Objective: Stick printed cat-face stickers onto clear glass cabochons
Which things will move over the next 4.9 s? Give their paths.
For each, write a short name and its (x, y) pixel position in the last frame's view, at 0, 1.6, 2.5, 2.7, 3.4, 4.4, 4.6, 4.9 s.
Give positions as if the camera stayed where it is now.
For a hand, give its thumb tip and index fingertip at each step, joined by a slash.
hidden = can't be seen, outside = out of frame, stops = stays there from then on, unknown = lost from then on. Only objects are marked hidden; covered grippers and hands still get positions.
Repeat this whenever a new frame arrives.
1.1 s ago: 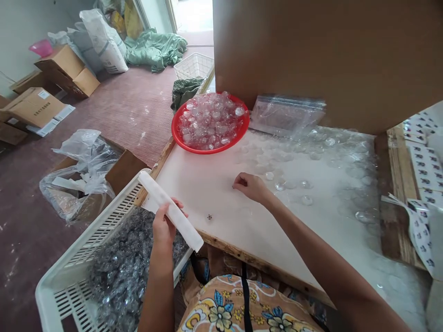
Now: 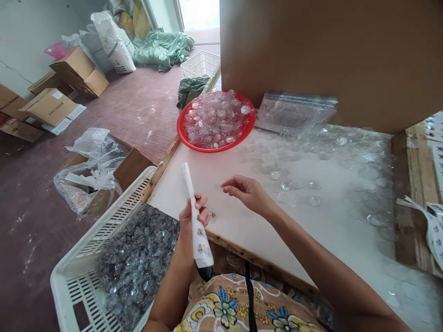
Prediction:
white strip of cat-face stickers: (197, 219) (213, 206) (202, 189) (196, 184) (195, 190) (199, 193) (192, 191) (179, 190)
cat-face sticker: hidden hidden hidden hidden (238, 194) (240, 199) (249, 193) (251, 210)
cat-face sticker: hidden hidden hidden hidden (229, 192) (232, 199) (226, 193) (214, 190)
cat-face sticker: hidden hidden hidden hidden (220, 191) (224, 198) (217, 192) (205, 189)
cat-face sticker: hidden hidden hidden hidden (191, 188) (200, 193) (190, 190) (177, 189)
left hand: (190, 198)/(197, 198) (208, 205)/(214, 206) (214, 190)/(219, 193) (198, 181)/(203, 180) (211, 189)/(212, 187) (218, 196)/(220, 193) (208, 192)/(209, 189) (196, 189)/(198, 187)
right hand: (225, 188)/(223, 187) (218, 211)/(219, 215) (218, 222)/(213, 210) (218, 215)/(220, 213) (237, 192)/(235, 192) (243, 198)/(242, 199) (251, 196)/(254, 197) (253, 209)/(257, 212)

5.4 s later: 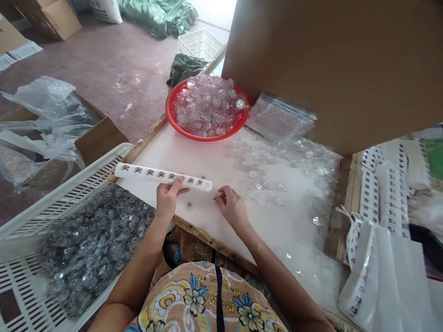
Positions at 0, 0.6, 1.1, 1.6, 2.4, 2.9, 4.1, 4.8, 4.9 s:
white strip of cat-face stickers: (164, 176) (180, 179) (171, 178) (171, 178) (182, 180) (181, 179) (176, 179) stops
cat-face sticker: (200, 183) (213, 190) (232, 182) (221, 187) stops
cat-face sticker: (191, 181) (205, 187) (196, 184) (196, 184) (228, 182) (254, 189) (233, 198) (220, 172) (217, 175)
cat-face sticker: (161, 174) (178, 177) (168, 176) (168, 175) (180, 178) (179, 176) (174, 176) (168, 176) (169, 177)
left hand: (182, 178)/(183, 176) (197, 183)/(199, 181) (189, 180)/(190, 178) (188, 180)/(190, 179) (199, 184)/(199, 180) (198, 183)/(198, 181) (193, 183)/(193, 180) (187, 182)/(188, 180) (188, 182)/(189, 180)
right hand: (219, 198)/(218, 196) (219, 187)/(216, 185) (234, 181)/(236, 184) (225, 185)/(222, 186) (231, 185)/(232, 186) (253, 188)/(255, 191) (236, 198)/(236, 199) (220, 173)/(220, 169) (222, 172)/(219, 172)

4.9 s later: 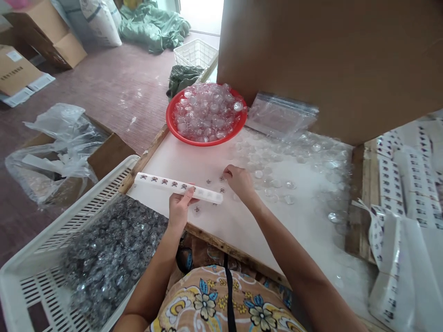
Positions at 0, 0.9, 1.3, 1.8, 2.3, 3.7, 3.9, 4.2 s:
white strip of cat-face stickers: (179, 187) (182, 185) (180, 185) (172, 184) (184, 186) (191, 191) (193, 189) (188, 188)
cat-face sticker: hidden hidden (189, 184) (182, 183) (193, 186) (232, 190) (228, 188) (225, 190)
cat-face sticker: (174, 184) (180, 182) (177, 181) (169, 182) (181, 183) (188, 187) (191, 186) (186, 185)
left hand: (193, 188)/(194, 186) (195, 185)/(196, 180) (192, 185)/(194, 180) (186, 184)/(187, 179) (196, 187)/(197, 181) (209, 200)/(206, 192) (211, 199)/(207, 191) (208, 197)/(204, 190)
right hand: (227, 175)/(224, 175) (245, 193)/(248, 196) (240, 194)/(241, 196) (246, 184)/(245, 179) (235, 187)/(235, 180) (233, 189)/(233, 190) (228, 188)/(226, 187) (239, 183)/(237, 176)

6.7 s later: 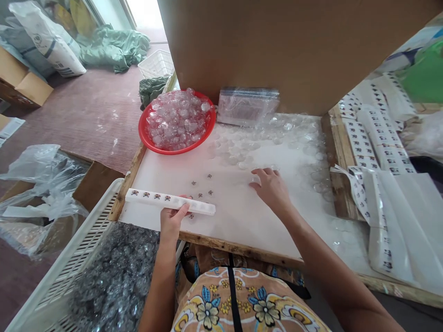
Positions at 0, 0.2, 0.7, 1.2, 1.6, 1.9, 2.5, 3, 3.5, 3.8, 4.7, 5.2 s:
right hand: (251, 181)/(248, 175) (249, 186)/(245, 178) (258, 189)/(253, 185) (242, 199)/(235, 198) (252, 188)/(245, 185) (246, 191)/(245, 184) (236, 193)/(232, 191) (244, 205)/(241, 200) (251, 191)/(247, 187) (259, 194)/(252, 189) (272, 177)/(268, 176) (268, 185)/(266, 178)

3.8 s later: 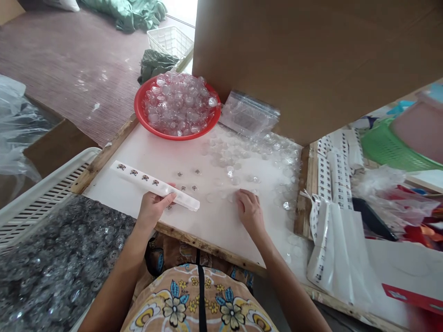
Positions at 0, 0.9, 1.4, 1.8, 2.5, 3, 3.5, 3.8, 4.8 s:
right hand: (240, 199)/(235, 194) (256, 186)/(251, 185) (249, 193)/(249, 186) (249, 195)/(247, 189) (249, 187)/(249, 193) (235, 192)/(231, 189) (237, 203)/(236, 198) (239, 200)/(236, 197) (206, 194)/(203, 190)

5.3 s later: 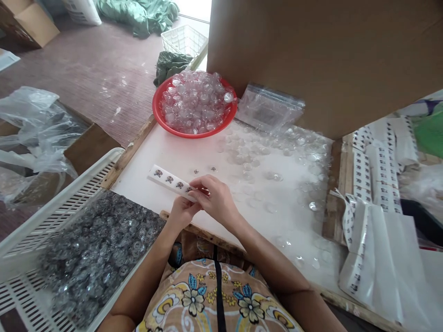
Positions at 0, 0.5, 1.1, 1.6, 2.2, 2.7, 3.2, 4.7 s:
white strip of cat-face stickers: (181, 187) (182, 189) (185, 192) (151, 187) (152, 188) (181, 191) (191, 195) (201, 199)
cat-face sticker: (189, 190) (189, 192) (191, 194) (221, 184) (213, 194) hidden hidden hidden
left hand: (208, 203)/(207, 203) (202, 201)/(204, 202) (204, 203)/(201, 210) (177, 194)/(176, 187) (174, 195)/(174, 188) (199, 203)/(199, 199) (208, 211)/(205, 215) (214, 214)/(211, 214)
right hand: (194, 191)/(191, 189) (192, 193)/(192, 191) (194, 194)/(193, 194) (223, 183)/(225, 186) (216, 194)/(214, 196) (203, 189)/(200, 186) (193, 190)/(192, 190) (206, 185)/(205, 179)

